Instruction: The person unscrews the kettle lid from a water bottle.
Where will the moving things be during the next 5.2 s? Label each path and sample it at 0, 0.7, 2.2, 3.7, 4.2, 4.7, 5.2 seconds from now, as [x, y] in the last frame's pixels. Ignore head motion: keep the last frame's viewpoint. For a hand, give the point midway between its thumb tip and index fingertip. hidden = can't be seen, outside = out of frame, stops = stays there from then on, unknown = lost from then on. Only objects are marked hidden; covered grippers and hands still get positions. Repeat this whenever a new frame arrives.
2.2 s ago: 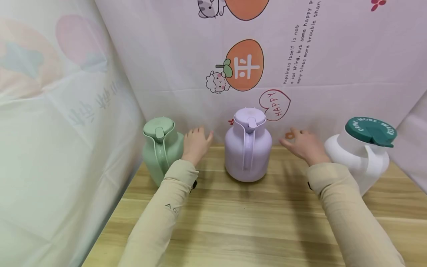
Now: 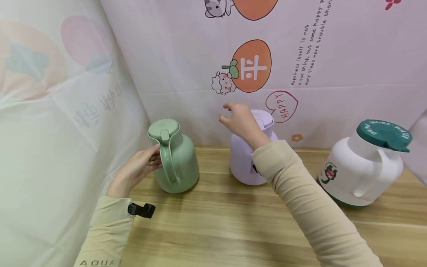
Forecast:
green kettle: [175, 162] [174, 160] [196, 170] stops
green kettle lid: [164, 128] [164, 128] [189, 135] stops
left hand: [167, 148] [169, 148] [198, 161] stops
right hand: [226, 111] [195, 126] [195, 135] [193, 134] [194, 135] [189, 137] [187, 135]

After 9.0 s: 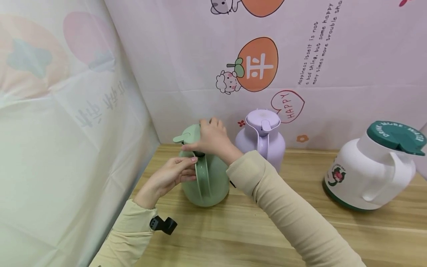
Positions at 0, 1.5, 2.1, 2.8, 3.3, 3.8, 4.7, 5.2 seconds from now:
green kettle lid: [195, 135] [195, 135] [194, 135] [199, 125] [217, 125] [226, 136] [234, 167] [236, 179]
left hand: [203, 163] [203, 162] [204, 163] [205, 163] [204, 163] [204, 164] [202, 162] [196, 158]
right hand: [195, 136] [195, 133] [194, 133] [200, 120] [224, 115] [238, 126] [246, 159] [247, 174]

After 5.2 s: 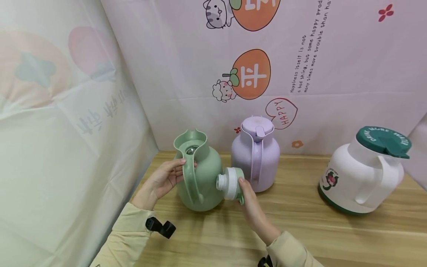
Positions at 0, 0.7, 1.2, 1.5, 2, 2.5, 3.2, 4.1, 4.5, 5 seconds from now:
green kettle: [199, 176] [193, 173] [183, 168] [176, 165] stops
green kettle lid: [232, 183] [225, 184] [213, 179] [206, 177] [203, 174] [206, 178] [208, 183] [209, 187] stops
left hand: [192, 162] [185, 157] [174, 153] [168, 151] [164, 151] [163, 153] [163, 157] [160, 152] [152, 144] [149, 133]
right hand: [242, 178] [234, 178] [223, 173] [216, 171] [215, 170] [220, 175] [223, 182] [227, 188] [226, 190] [226, 185]

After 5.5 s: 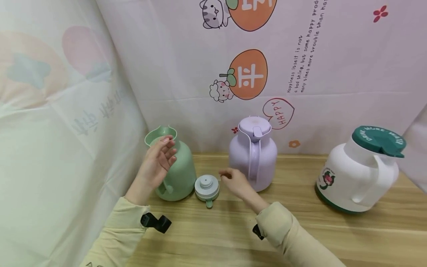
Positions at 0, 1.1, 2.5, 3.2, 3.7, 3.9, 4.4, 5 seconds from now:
left hand: [174, 138] [240, 153] [258, 148] [258, 149] [258, 149] [259, 149] [260, 149] [260, 154]
right hand: [225, 175] [260, 115] [255, 125] stops

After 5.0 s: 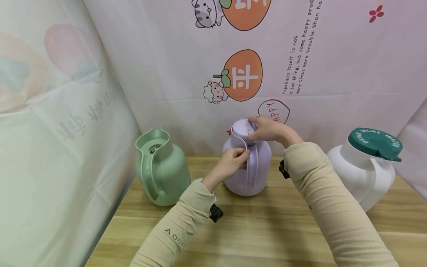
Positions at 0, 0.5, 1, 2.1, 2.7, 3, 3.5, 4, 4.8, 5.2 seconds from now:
right hand: [252, 129] [250, 125] [248, 129] [248, 126] [247, 124] [248, 129] [245, 124] [246, 127] [249, 126] [249, 126]

